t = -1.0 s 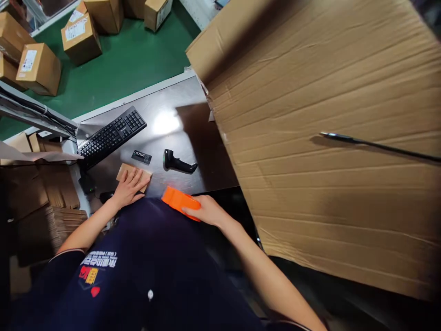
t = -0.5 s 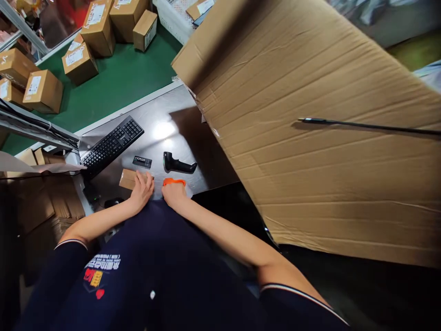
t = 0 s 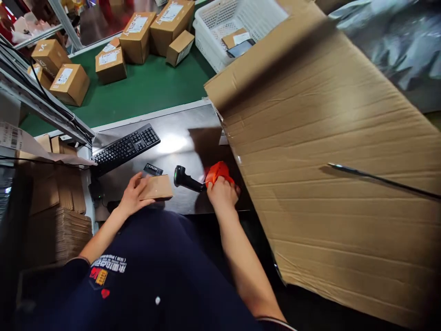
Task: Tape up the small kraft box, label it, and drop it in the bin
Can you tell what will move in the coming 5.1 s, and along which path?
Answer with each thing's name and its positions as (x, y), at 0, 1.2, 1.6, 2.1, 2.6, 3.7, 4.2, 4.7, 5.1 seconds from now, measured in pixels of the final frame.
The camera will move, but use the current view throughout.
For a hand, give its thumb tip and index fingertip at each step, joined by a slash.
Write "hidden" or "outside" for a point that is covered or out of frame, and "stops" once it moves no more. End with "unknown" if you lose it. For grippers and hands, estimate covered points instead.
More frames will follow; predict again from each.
small kraft box: (156, 188) (153, 201) (153, 202) (153, 201) (161, 199) (157, 198) stops
orange tape dispenser: (219, 177) (217, 180) (217, 180) (217, 180) (217, 178) (158, 201) stops
small flat black item: (153, 170) (153, 198) (153, 204) hidden hidden hidden hidden hidden hidden
left hand: (153, 199)/(149, 181) (147, 202)/(142, 188) (135, 209)/(142, 200) (144, 198)/(143, 197) (153, 193)/(151, 179) (158, 194)/(159, 186) (152, 185)/(155, 185) (152, 188)/(149, 193) (148, 184)/(145, 188)
right hand: (209, 181)/(215, 179) (158, 202)/(159, 191) (169, 208)/(160, 199) (162, 199)/(162, 195) (210, 186)/(219, 186) (166, 217)/(171, 219) unknown

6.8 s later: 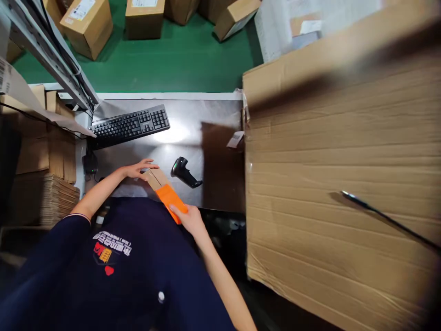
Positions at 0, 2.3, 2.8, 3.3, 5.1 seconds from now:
small kraft box: (156, 179) (158, 174) (154, 170) (151, 166) (151, 166)
white shipping label: (3, 75) (3, 75) (3, 75) (3, 75) (26, 71)
left hand: (148, 181)/(156, 167) (160, 159)/(162, 158) unknown

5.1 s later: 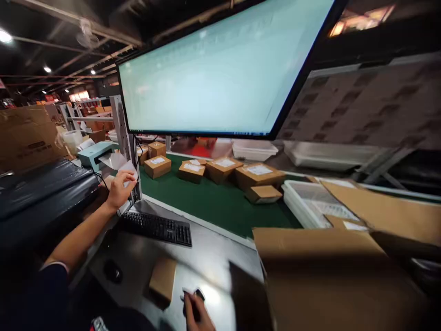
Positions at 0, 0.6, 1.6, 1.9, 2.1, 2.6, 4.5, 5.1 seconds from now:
small kraft box: (163, 280) (163, 280) (163, 280) (163, 280) (160, 270) (162, 270) hidden hidden
white shipping label: (125, 172) (163, 269) (165, 280) (163, 277) (162, 280) (162, 279) hidden hidden
left hand: (134, 180)/(133, 181) (143, 258)/(141, 259) (155, 271)/(152, 272) (153, 270)/(152, 273) (152, 270)/(152, 273) (152, 269)/(151, 274) outside outside

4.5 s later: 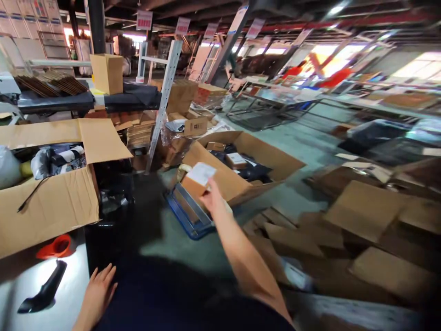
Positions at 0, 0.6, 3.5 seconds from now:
pale gray plastic mailer bag: (6, 167) (6, 167) outside
left hand: (111, 279)/(116, 267) (54, 233)/(59, 219) outside
right hand: (206, 178)/(197, 181) (88, 152)/(87, 149) outside

